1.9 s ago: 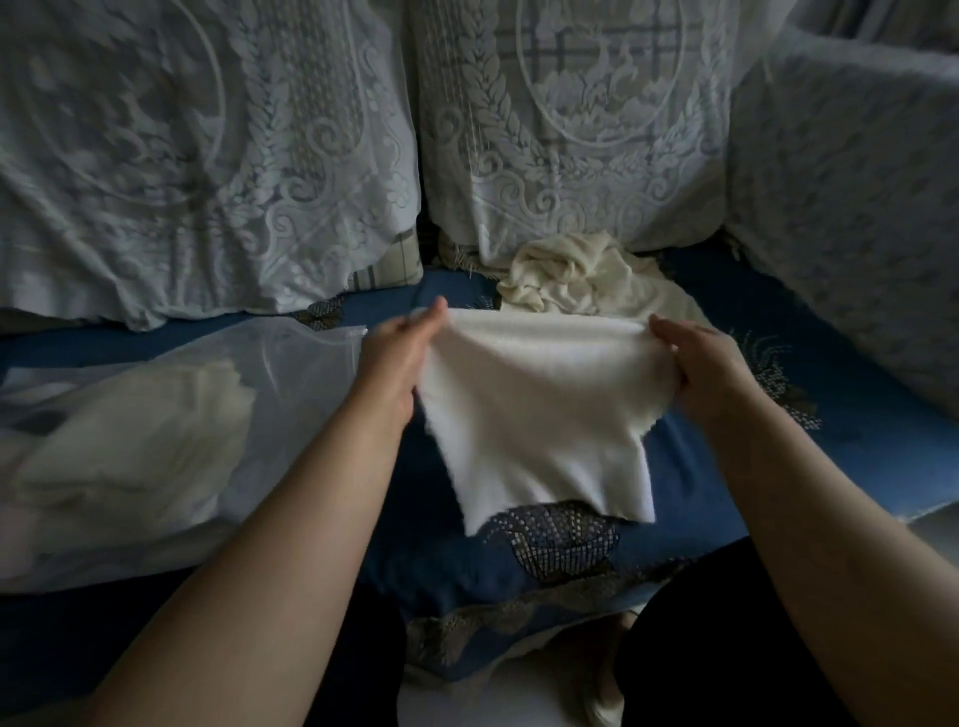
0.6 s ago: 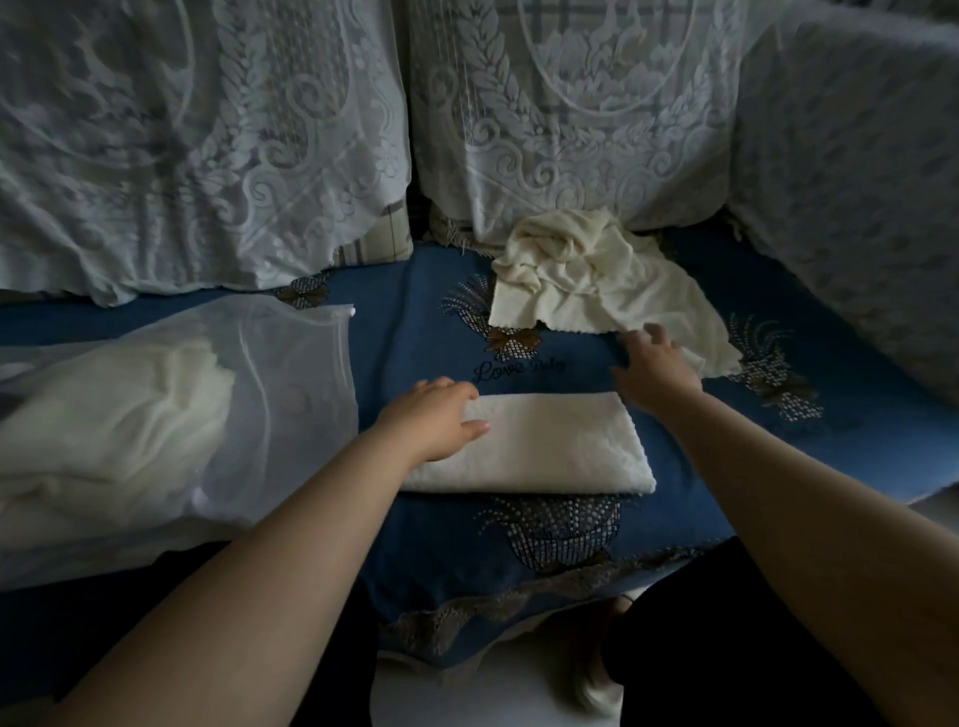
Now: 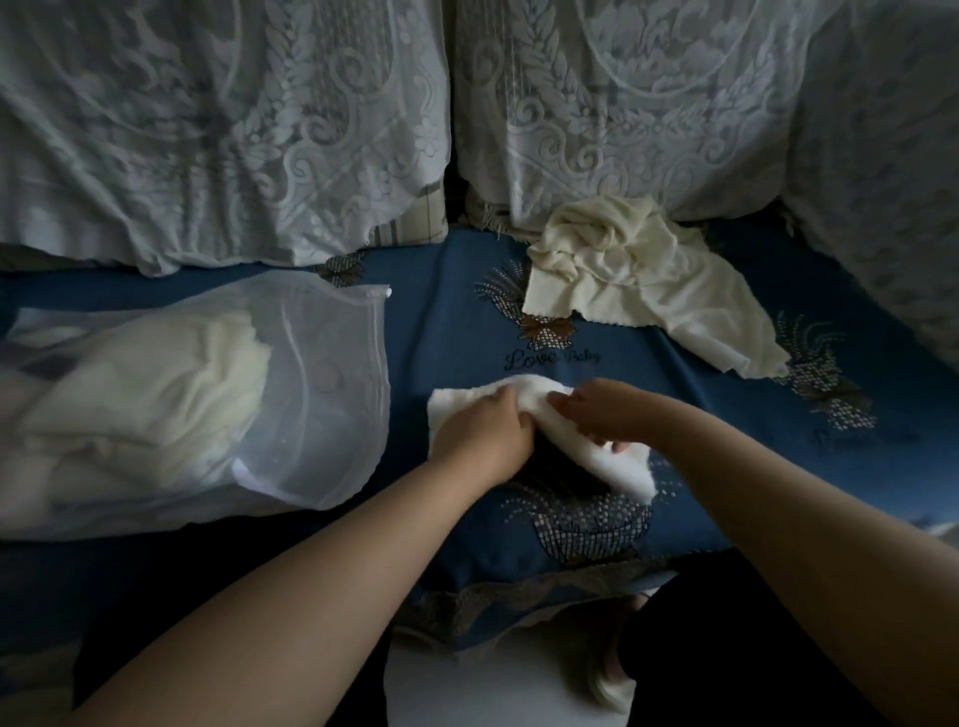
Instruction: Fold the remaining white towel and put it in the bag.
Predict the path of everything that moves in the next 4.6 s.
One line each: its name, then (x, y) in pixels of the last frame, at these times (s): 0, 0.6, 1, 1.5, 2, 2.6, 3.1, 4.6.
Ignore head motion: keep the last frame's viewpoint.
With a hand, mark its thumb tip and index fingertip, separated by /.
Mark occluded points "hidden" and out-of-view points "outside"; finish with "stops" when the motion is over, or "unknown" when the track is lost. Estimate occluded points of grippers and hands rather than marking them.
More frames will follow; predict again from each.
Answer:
small white towel: (542, 420) (394, 383) (273, 436) stops
off-white towel: (707, 307) (707, 307) (707, 307) (707, 307) (707, 307) (596, 395) (543, 390) (610, 416)
cream towel: (596, 258) (596, 258) (596, 258) (596, 258) (596, 258) (511, 333) (518, 346) (518, 346)
translucent plastic zip bag: (180, 402) (89, 429) (112, 424) (173, 411) stops
left hand: (521, 401)/(513, 377) (285, 350)/(316, 330) (285, 326)/(316, 317) (445, 313)/(471, 318) (470, 334)/(495, 333) (468, 339)/(483, 340) (532, 409)/(498, 352) (453, 346)/(465, 330)
right hand: (544, 389)/(564, 418) (416, 364)/(425, 360) (353, 372)/(380, 348) (558, 335)/(572, 328) (576, 345)/(576, 325) (482, 409)/(493, 417) (571, 381)/(560, 382) (716, 334)/(716, 284)

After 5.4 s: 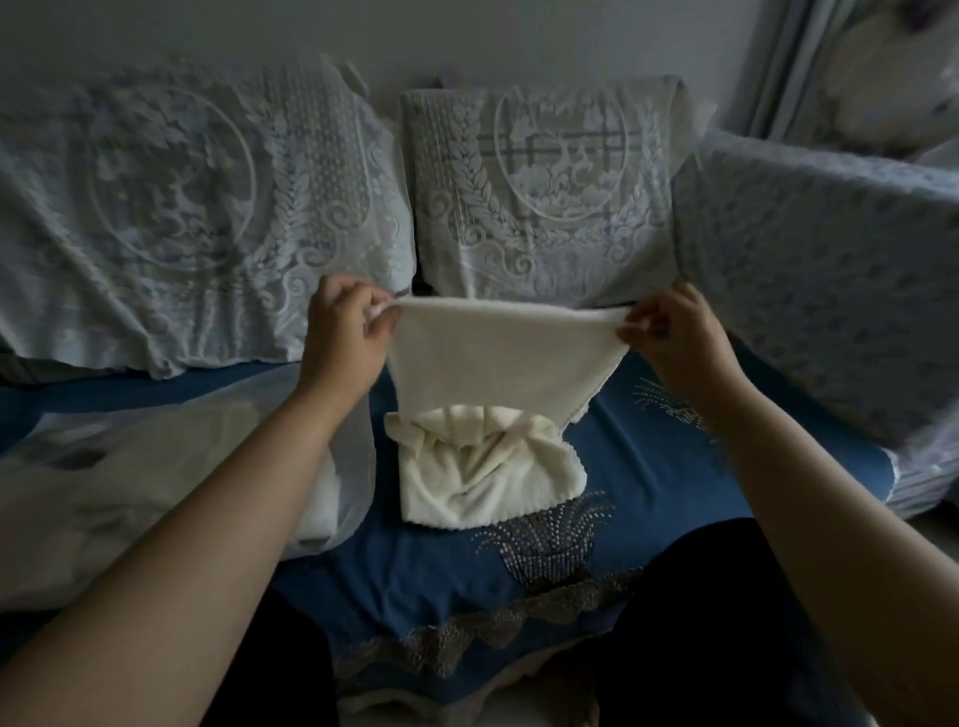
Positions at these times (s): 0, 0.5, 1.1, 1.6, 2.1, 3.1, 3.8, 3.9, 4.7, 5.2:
off-white towel: (502, 357) (495, 463) (464, 467) (324, 494) (268, 435) stops
cream towel: (482, 457) (482, 457) (482, 457) (482, 457) (432, 418) (440, 455) (487, 473) (489, 471) (512, 395) (510, 352)
translucent plastic zip bag: (165, 487) (165, 487) (165, 487) (140, 490) (177, 479) stops
left hand: (395, 321)/(387, 322) (409, 428)/(407, 402) (323, 452)/(328, 409) (285, 443)/(292, 383) (329, 415)/(343, 400) (434, 507)/(434, 496) (475, 392)/(459, 416) (469, 383)/(457, 415) (396, 278)/(398, 258) (359, 343)/(366, 326)
right hand: (619, 341)/(627, 331) (567, 422)/(585, 400) (503, 457)/(497, 427) (286, 414)/(285, 407) (424, 446)/(416, 408) (512, 449)/(492, 434) (550, 427)/(550, 434) (551, 411)/(547, 413) (628, 263)/(613, 272) (654, 333)/(641, 323)

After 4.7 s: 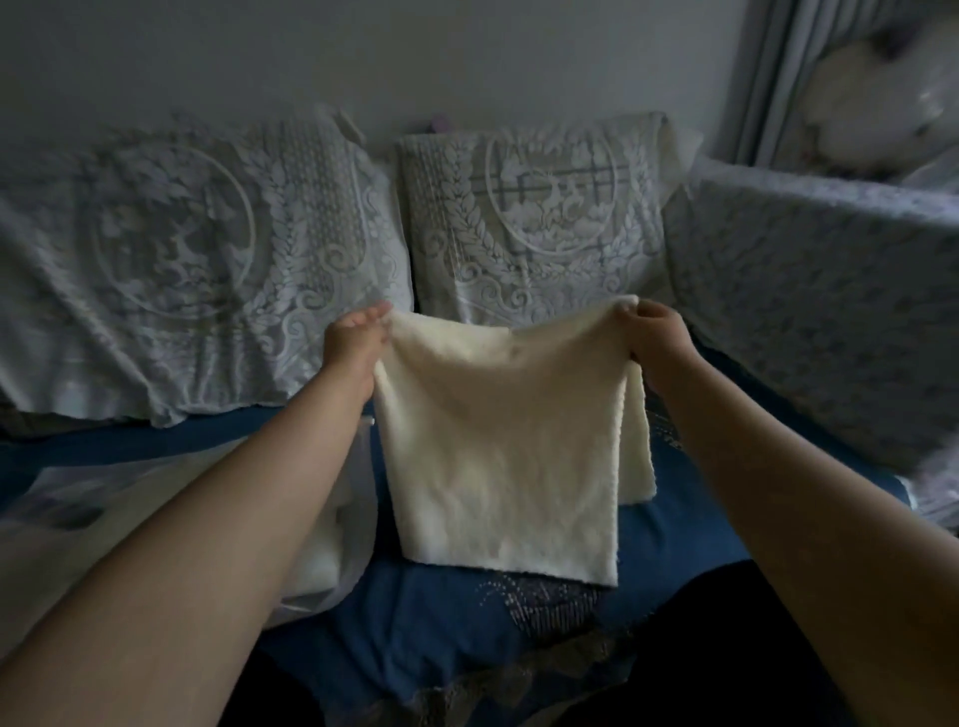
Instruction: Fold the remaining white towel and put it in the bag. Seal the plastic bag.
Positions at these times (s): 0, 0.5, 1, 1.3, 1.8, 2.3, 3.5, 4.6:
cream towel: (509, 442) (506, 398) (506, 488) (509, 498) (457, 476) (329, 513) (256, 505) (310, 511)
translucent plastic zip bag: (157, 510) (157, 510) (157, 510) (157, 510) (157, 510) (115, 559) (87, 552) (132, 558)
left hand: (391, 328)/(392, 307) (354, 395)/(361, 378) (408, 455)/(387, 414) (443, 539)/(434, 496) (298, 510)/(311, 438) (275, 491)/(264, 436) (236, 492)/(248, 479) (331, 559)/(340, 566)
right hand: (619, 305)/(605, 314) (649, 373)/(637, 363) (605, 419)/(631, 391) (551, 545)/(553, 474) (509, 474)/(501, 452) (310, 527)/(302, 497) (249, 545)/(228, 545) (318, 557)/(337, 579)

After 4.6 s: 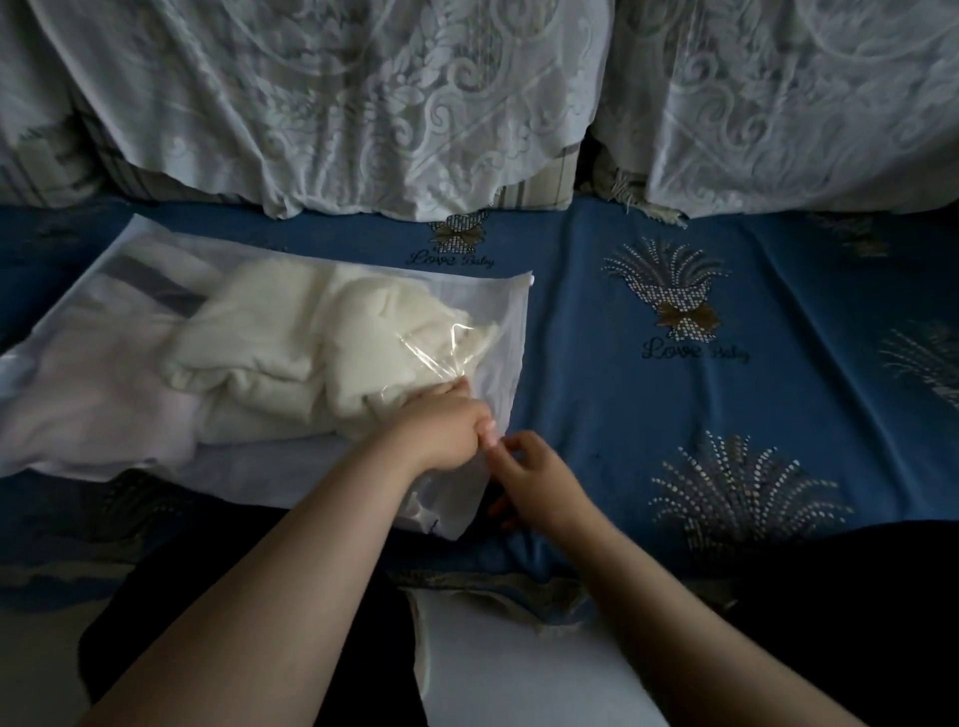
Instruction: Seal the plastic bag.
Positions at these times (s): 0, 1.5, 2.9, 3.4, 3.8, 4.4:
translucent plastic zip bag: (270, 367) (282, 387) (297, 402) (290, 400) (304, 399) (293, 381)
left hand: (485, 424)/(491, 432) (497, 251)/(499, 240) (512, 254)/(508, 261) (504, 257)/(499, 272) (504, 264)/(496, 280) (541, 365)/(540, 363)
right hand: (482, 424)/(492, 449) (506, 338)/(508, 344) (499, 247)/(519, 279) (504, 313)/(518, 329) (510, 354)/(520, 369) (521, 387)/(535, 408)

